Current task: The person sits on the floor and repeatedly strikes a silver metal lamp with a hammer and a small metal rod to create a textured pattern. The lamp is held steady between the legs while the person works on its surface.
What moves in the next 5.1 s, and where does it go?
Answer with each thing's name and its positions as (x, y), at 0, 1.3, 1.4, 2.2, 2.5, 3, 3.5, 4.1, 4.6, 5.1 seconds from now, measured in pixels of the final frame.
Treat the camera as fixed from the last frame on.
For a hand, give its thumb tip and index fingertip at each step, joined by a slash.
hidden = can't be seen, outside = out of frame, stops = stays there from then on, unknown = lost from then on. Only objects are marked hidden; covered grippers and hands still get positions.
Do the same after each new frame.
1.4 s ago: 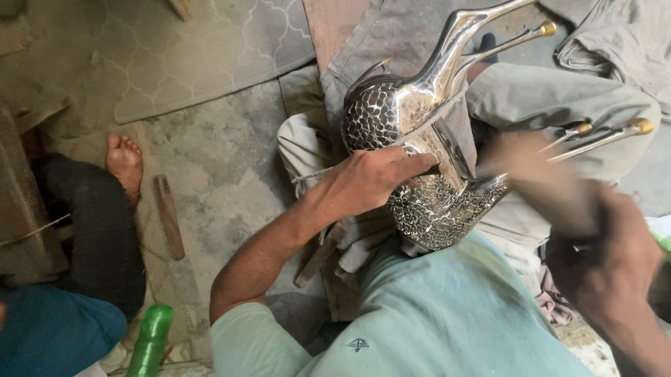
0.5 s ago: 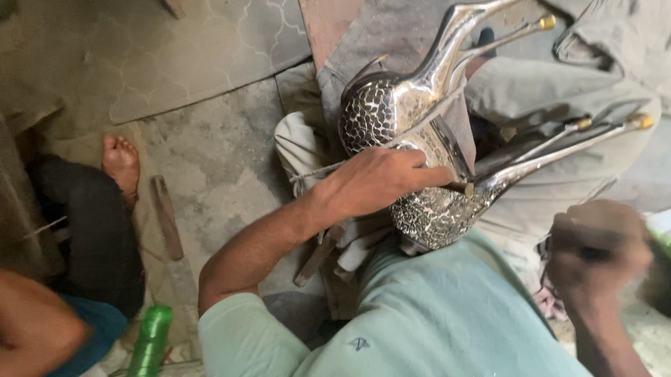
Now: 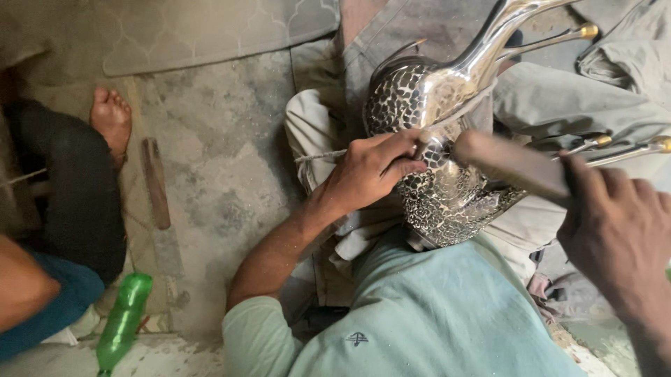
wooden mallet stick: (524, 171) (557, 140) (536, 150) (533, 169) (532, 165) (541, 184) (658, 175) (582, 167) (623, 150) (598, 32)
small metal punch rod: (421, 145) (423, 154) (425, 153) (431, 151) (444, 161) (425, 148) (389, 165) (352, 183) (353, 172) (387, 143)
left hand: (427, 170)/(426, 134) (421, 172)/(431, 142) (422, 173)/(431, 143) (423, 173)/(436, 148) (430, 172)/(451, 149) (409, 151)/(427, 137) (101, 257)/(80, 258) (373, 189)/(360, 179) (372, 178)/(359, 167) (412, 157)/(390, 141)
right hand: (577, 201)/(575, 153) (593, 156)/(586, 135) (594, 158)/(590, 138) (595, 206)/(601, 155) (591, 199)/(579, 167) (597, 212)/(592, 179) (616, 226)/(646, 219) (590, 203)/(607, 178) (612, 170)/(632, 139) outside

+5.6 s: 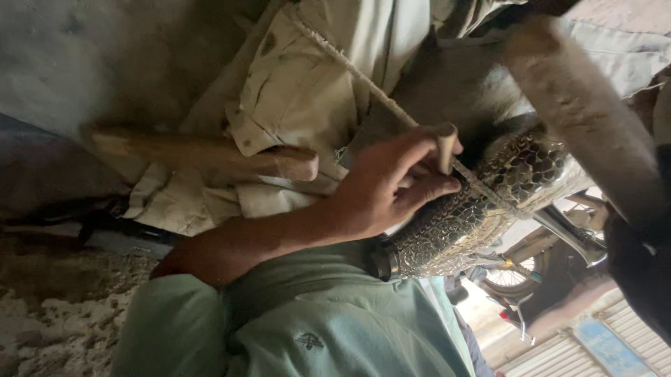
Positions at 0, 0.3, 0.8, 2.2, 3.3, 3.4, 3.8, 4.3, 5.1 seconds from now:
wooden mallet stick: (587, 126) (586, 132) (581, 156) (484, 212) (537, 197) (540, 197) (498, 285) (476, 268) (468, 276)
small metal punch rod: (446, 150) (451, 161) (448, 217) hidden (398, 204) (398, 203) hidden hidden hidden
left hand: (451, 182)/(456, 143) (454, 195)/(461, 149) (438, 238)/(461, 211) (413, 226)/(422, 214) (419, 212)/(411, 203) (419, 212)/(412, 203) (413, 208)/(411, 200) (412, 213)/(414, 197) (400, 209)/(404, 206)
right hand: (608, 224)/(604, 206) (613, 223)/(607, 203) (607, 234)/(617, 200) (554, 254)/(569, 220) (586, 238)/(596, 192) (592, 245)/(602, 203) (577, 295)/(578, 255) (569, 301)/(572, 254) (556, 296)/(563, 257)

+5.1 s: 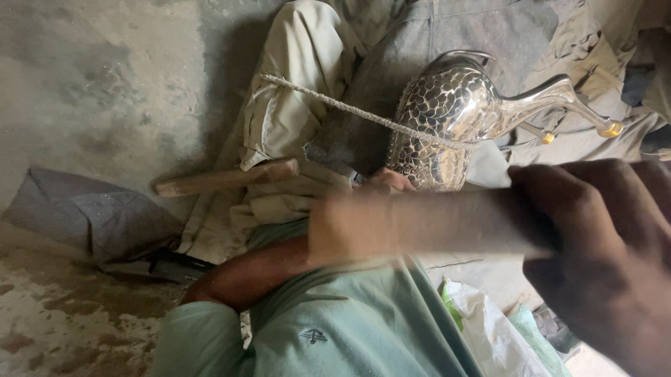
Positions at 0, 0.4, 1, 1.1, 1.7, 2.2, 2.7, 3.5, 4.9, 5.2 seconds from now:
wooden mallet stick: (440, 224) (444, 229) (431, 220) (451, 211) (394, 217) (509, 146) (458, 182) (446, 188) (432, 193) (430, 186)
left hand: (405, 208)/(406, 203) (405, 208)/(405, 195) (406, 206)/(410, 203) (404, 207)/(407, 203) (397, 201)/(398, 193) (405, 202)/(394, 194) (404, 207)/(400, 187) (407, 212)/(410, 196) (405, 213)/(408, 196) (404, 208)/(409, 191)
right hand: (542, 226)/(512, 173) (543, 227)/(517, 174) (533, 230)/(510, 174) (524, 230)/(506, 177) (502, 214)/(483, 152) (573, 151)/(584, 157) (525, 174)/(533, 172) (537, 202)/(522, 156) (520, 205)/(491, 156) (515, 196)/(481, 163)

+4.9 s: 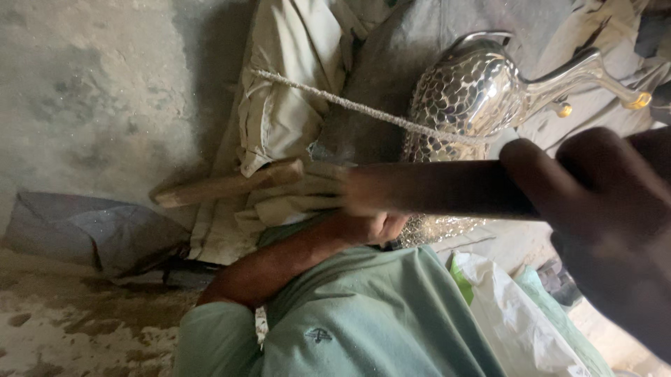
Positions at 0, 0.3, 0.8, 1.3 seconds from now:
wooden mallet stick: (451, 191) (448, 184) (404, 179) (491, 182)
left hand: (417, 202)/(420, 185) (417, 199)/(421, 182) (409, 196)/(404, 183) (409, 199)/(399, 182)
right hand: (547, 201)/(516, 151) (542, 192)/(506, 159) (521, 183)/(504, 147) (588, 201)/(570, 173)

